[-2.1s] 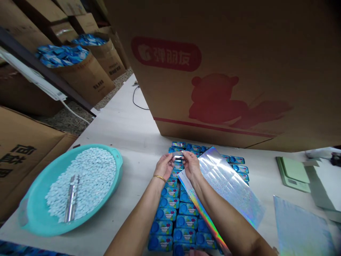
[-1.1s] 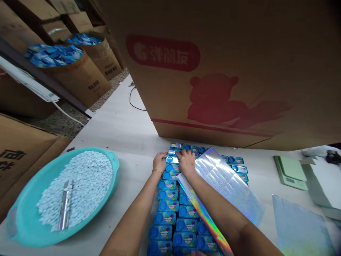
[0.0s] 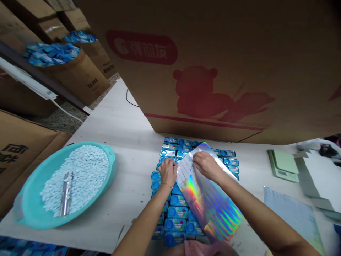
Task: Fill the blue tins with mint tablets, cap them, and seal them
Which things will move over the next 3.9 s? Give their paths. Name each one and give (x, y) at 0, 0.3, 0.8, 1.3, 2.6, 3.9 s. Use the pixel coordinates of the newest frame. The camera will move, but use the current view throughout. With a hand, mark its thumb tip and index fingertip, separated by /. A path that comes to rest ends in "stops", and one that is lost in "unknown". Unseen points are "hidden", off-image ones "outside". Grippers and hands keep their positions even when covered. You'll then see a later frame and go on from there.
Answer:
holographic sticker sheet: (210, 193) (210, 186) (210, 186) (210, 186) (215, 192) (216, 192)
holographic seal strip: hidden (181, 158) (162, 154) (165, 154) (168, 153) (168, 153)
left hand: (177, 165)/(176, 165) (167, 161)/(172, 157) (156, 153)/(153, 149) (158, 153)/(157, 149) (188, 158)/(188, 159) (188, 158)/(188, 159)
right hand: (193, 161)/(191, 163) (187, 153)/(186, 156) (168, 153)/(167, 154) (170, 155)/(167, 152) (196, 155)/(194, 153) (198, 158)/(193, 153)

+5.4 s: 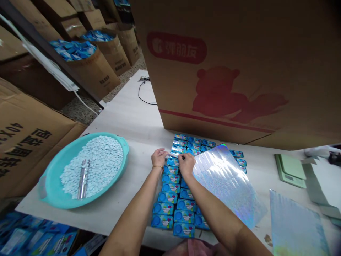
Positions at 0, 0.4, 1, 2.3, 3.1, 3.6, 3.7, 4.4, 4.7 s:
holographic sticker sheet: (224, 183) (224, 183) (223, 191) (225, 185) (225, 185) (223, 193) (224, 193) (227, 194) (224, 189)
holographic seal strip: hidden hidden hidden (178, 168) (171, 162) (175, 161) (175, 161) (175, 161) hidden
holographic seal strip: hidden hidden hidden hidden hidden hidden hidden (228, 157) (204, 168)
left hand: (168, 152)/(164, 149) (169, 153)/(167, 150) (208, 153)/(207, 151) (174, 169)/(170, 164) (165, 160)/(163, 156) (208, 156)/(207, 152) (211, 154)/(208, 150) (210, 151)/(210, 149) (196, 167)/(193, 163)
right hand: (181, 154)/(180, 157) (181, 156)/(179, 155) (213, 151)/(209, 147) (183, 166)/(182, 168) (178, 165)/(175, 161) (219, 149)/(214, 145) (217, 149)/(213, 146) (234, 157)/(231, 159) (211, 168)/(208, 168)

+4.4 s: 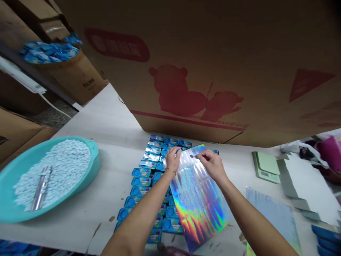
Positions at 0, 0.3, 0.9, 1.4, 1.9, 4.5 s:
holographic sticker sheet: (198, 196) (194, 190) (194, 190) (194, 190) (194, 190) (186, 208)
holographic seal strip: (194, 156) (168, 169) (137, 175) (137, 173) (140, 174) hidden
left hand: (181, 152)/(182, 150) (162, 169)/(163, 164) (132, 174)/(129, 169) (130, 172)/(128, 167) (131, 177)/(135, 172) (146, 172)/(151, 166)
right hand: (199, 157)/(197, 159) (174, 168)/(174, 169) (144, 175)/(144, 176) (143, 173)/(143, 176) (146, 179)/(142, 172) (157, 176)/(161, 173)

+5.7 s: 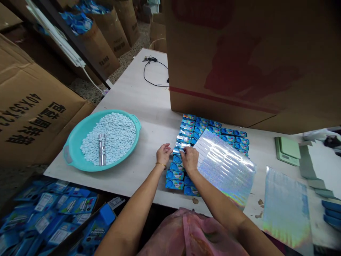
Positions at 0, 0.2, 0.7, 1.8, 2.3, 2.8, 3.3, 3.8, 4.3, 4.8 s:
holographic sticker sheet: (224, 167) (224, 167) (222, 171) (221, 167) (221, 167) (221, 167) (221, 167) (221, 170) (220, 170) (231, 169)
holographic seal strip: hidden hidden hidden (191, 162) (174, 170) (175, 166) (175, 167) hidden hidden hidden
left hand: (173, 150)/(171, 145) (170, 149)/(168, 145) (204, 138)/(202, 138) (185, 162)/(181, 156) (170, 168)/(167, 164) (170, 164)/(167, 161) (168, 164)/(167, 162) (205, 139)/(202, 136) (206, 135)/(205, 137) (201, 140)/(205, 142)
right hand: (184, 151)/(184, 151) (185, 156)/(181, 151) (209, 135)/(204, 132) (196, 159)/(196, 161) (181, 170)/(180, 171) (181, 168)/(179, 169) (185, 177)/(179, 167) (216, 139)/(211, 135) (215, 139)/(209, 136) (221, 142)/(218, 144)

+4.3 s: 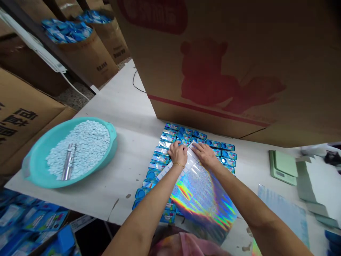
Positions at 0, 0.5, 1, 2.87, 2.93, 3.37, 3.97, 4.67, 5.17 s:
holographic sticker sheet: (197, 192) (200, 199) (200, 199) (200, 199) (203, 195) (205, 193) (210, 189) (211, 195) (207, 192)
holographic seal strip: hidden (189, 161) (145, 175) (153, 176) (155, 176) hidden hidden hidden hidden
holographic seal strip: hidden hidden hidden hidden hidden hidden hidden (223, 168) (167, 210)
left hand: (187, 148)/(187, 150) (173, 157)/(181, 158) (138, 173)/(139, 172) (147, 177)/(152, 172) (147, 179)/(152, 173) (165, 160)/(167, 154) (201, 148)/(199, 148) (199, 148)/(201, 148) (158, 199)/(163, 191)
right hand: (197, 153)/(191, 149) (195, 161)/(193, 163) (151, 175)/(151, 175) (164, 185)/(160, 176) (170, 183)/(165, 175) (209, 148)/(205, 142) (211, 151)/(206, 147) (235, 171)/(232, 173) (172, 228)/(174, 221)

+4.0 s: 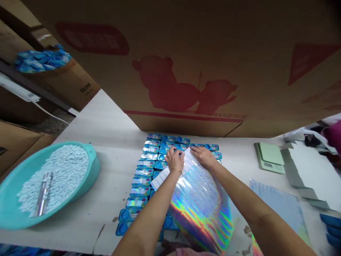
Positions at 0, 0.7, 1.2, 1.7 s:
holographic seal strip: hidden (199, 172) (144, 230) (114, 242)
left hand: (184, 154)/(182, 154) (179, 155)/(182, 154) (135, 219)/(143, 208) (103, 240)/(107, 227)
right hand: (195, 155)/(189, 151) (210, 173)/(208, 176) (145, 250)/(151, 241) (121, 240)/(126, 241)

